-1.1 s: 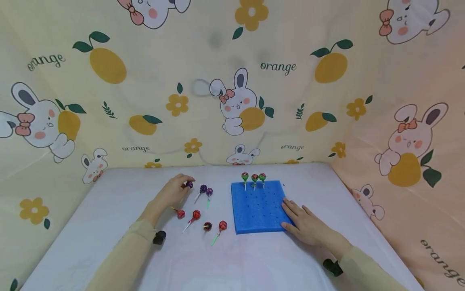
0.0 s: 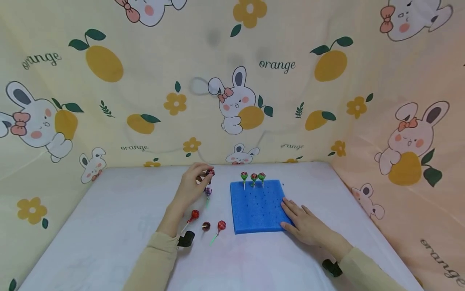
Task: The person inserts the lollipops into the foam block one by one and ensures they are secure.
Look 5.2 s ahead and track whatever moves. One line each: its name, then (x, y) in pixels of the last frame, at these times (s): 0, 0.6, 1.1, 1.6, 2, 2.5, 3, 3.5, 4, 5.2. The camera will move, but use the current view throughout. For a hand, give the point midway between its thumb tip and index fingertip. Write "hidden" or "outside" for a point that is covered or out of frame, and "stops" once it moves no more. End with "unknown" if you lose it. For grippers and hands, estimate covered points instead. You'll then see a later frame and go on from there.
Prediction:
purple lollipop with white stick: (210, 172) (231, 173) (241, 174) (244, 181) stops
left hand: (217, 173) (236, 170) (246, 172) (250, 180) (251, 183) (251, 184) (250, 183) (239, 176) (214, 174) (208, 184)

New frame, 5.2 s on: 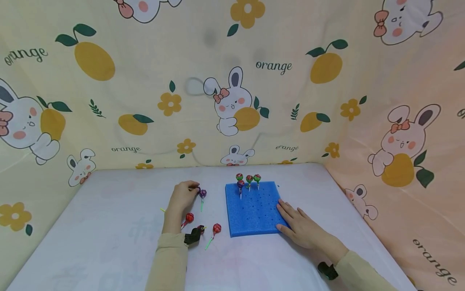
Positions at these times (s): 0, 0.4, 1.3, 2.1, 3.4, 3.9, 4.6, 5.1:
purple lollipop with white stick: (197, 190) (197, 189) (197, 175) (211, 175) (247, 180) (250, 183) stops
left hand: (203, 186) (203, 185) (205, 174) (218, 172) (254, 176) (259, 180) stops

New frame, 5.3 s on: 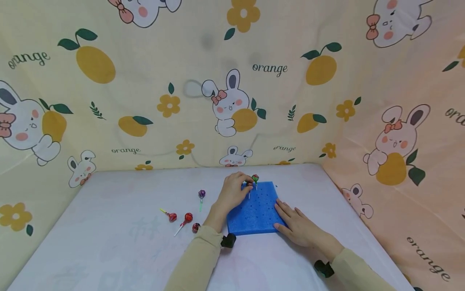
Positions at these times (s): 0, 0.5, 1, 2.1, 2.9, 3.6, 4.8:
left hand: (257, 184) (256, 184) (255, 183) (216, 168) (207, 187) (208, 191) (209, 188)

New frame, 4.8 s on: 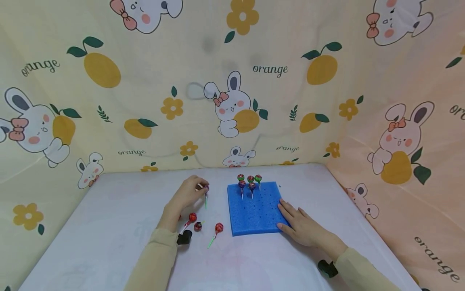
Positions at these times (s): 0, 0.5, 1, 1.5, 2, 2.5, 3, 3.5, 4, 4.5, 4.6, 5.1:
purple lollipop with green stick: (206, 190) (208, 184) (215, 180) (231, 178) (248, 179) (257, 179) (260, 182) stops
left hand: (212, 188) (214, 184) (222, 178) (237, 176) (253, 177) (262, 178) (266, 180) (266, 181) stops

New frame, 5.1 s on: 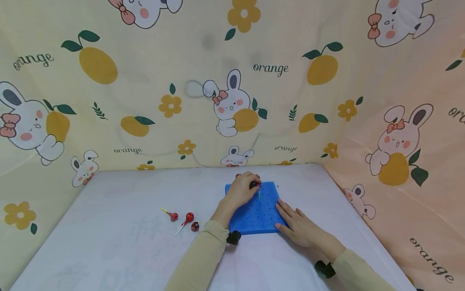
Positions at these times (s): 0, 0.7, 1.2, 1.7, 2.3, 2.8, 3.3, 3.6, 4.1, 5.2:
red lollipop with yellow stick: (173, 216) (173, 216) (173, 216) (173, 216) (173, 216) (173, 216) (175, 217) (175, 217) (174, 216) (188, 197)
left hand: (264, 185) (263, 182) (258, 180) (242, 176) (205, 184) (190, 202) (183, 218) (181, 219) (181, 218) (196, 198)

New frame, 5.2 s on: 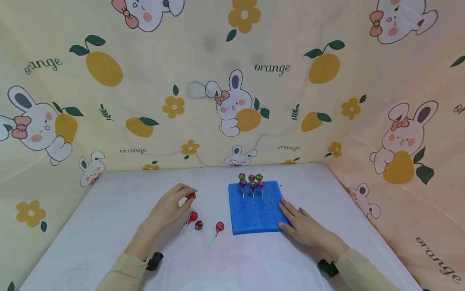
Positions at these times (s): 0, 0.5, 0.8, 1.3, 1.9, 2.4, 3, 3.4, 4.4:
red lollipop with yellow stick: (191, 196) (204, 189) (213, 186) (231, 185) (243, 188) (245, 192) (245, 196) stops
left hand: (199, 197) (211, 190) (220, 187) (238, 185) (249, 187) (251, 191) (252, 195) (251, 196) (250, 190)

